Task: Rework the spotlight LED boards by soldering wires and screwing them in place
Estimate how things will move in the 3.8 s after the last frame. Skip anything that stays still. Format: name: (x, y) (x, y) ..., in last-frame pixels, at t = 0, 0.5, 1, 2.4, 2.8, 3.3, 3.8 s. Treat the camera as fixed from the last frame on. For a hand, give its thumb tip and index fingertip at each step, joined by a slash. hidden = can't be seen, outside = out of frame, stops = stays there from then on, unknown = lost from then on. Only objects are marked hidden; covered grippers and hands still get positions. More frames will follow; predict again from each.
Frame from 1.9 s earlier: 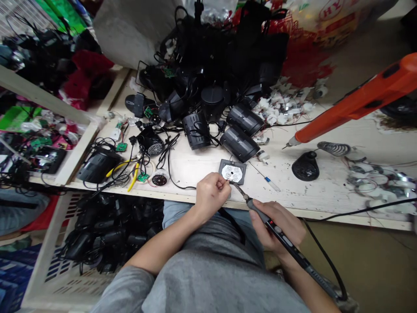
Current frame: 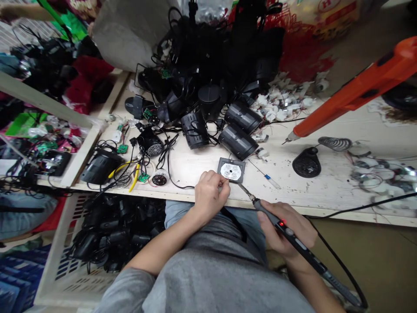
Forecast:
grey soldering iron: (296, 243) (287, 235) (284, 236) outside (363, 164) stops
small round silver motor: (226, 192) (226, 192) (226, 192) (226, 192) (226, 192) (227, 193) (239, 179)
left hand: (224, 180)/(224, 187) (223, 180)/(224, 186) (224, 180)/(224, 186) (224, 170)/(221, 175) (246, 186)/(244, 167) (235, 174)/(235, 164) (223, 172)/(222, 166)
right hand: (261, 209)/(260, 203) (252, 204)/(251, 199) (251, 204)/(249, 199) (364, 145)/(357, 145) (276, 180)/(282, 182) (222, 193)/(222, 189) (238, 183)/(238, 177)

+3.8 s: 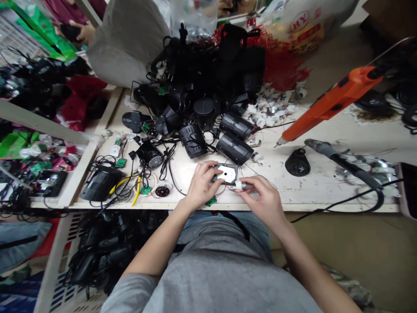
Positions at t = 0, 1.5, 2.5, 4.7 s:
orange electric screwdriver: (330, 104) (330, 104) (330, 104) (290, 170)
white LED board: (226, 174) (221, 178) (221, 179) (218, 181)
small round silver motor: (239, 184) (219, 176) (220, 177) (218, 180)
left hand: (224, 178)/(222, 173) (225, 191)/(220, 172) (224, 189)/(219, 173) (124, 195)/(125, 197)
right hand: (238, 187)/(238, 182) (227, 183)/(224, 171) (230, 184)/(223, 174) (260, 163)/(292, 152)

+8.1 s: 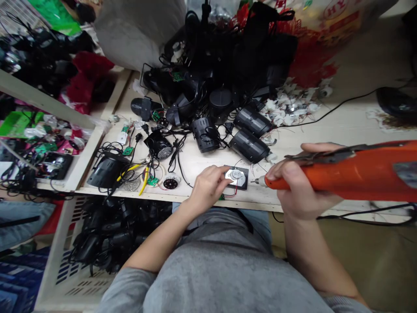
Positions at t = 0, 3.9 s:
orange electric screwdriver: (349, 172) (331, 156)
left hand: (231, 179)/(232, 170) (239, 183)/(238, 169)
right hand: (286, 159)/(302, 148) (259, 151)/(267, 140)

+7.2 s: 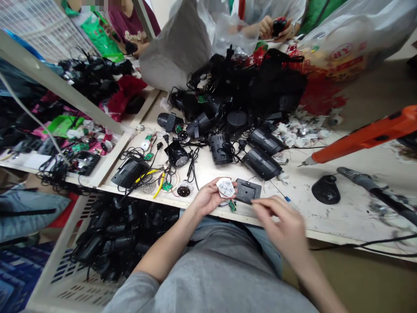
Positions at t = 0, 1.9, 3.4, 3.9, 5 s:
orange electric screwdriver: (365, 137) hidden (301, 160) (296, 152) (263, 147)
white LED board: (225, 187) (251, 193) (249, 191) (248, 190) (244, 190)
left hand: (224, 187)/(228, 179) (249, 193)/(257, 192) (256, 197)/(255, 185) (256, 193)/(253, 186) (252, 192)/(249, 187)

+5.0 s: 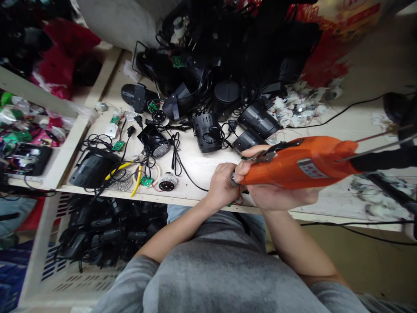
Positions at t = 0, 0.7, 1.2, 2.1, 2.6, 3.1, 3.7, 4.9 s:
orange electric screwdriver: (295, 163) (269, 150) (256, 142) (356, 165) (414, 194) outside (341, 170) (367, 133)
white LED board: (233, 180) hidden hidden (239, 179) (244, 183) (245, 183) (238, 181) (240, 181)
left hand: (242, 182)/(240, 176) (243, 184)/(242, 171) (247, 184)/(239, 170) (249, 188)/(245, 171) (247, 189)/(246, 182) (248, 191)/(248, 188) (245, 184)/(245, 174) (246, 186)/(245, 172)
right hand: (321, 183)/(251, 156) (303, 159)/(235, 155) (302, 131)/(219, 146) outside/(280, 154) outside/(307, 164) outside/(312, 167) outside/(278, 161) (322, 155)/(340, 129)

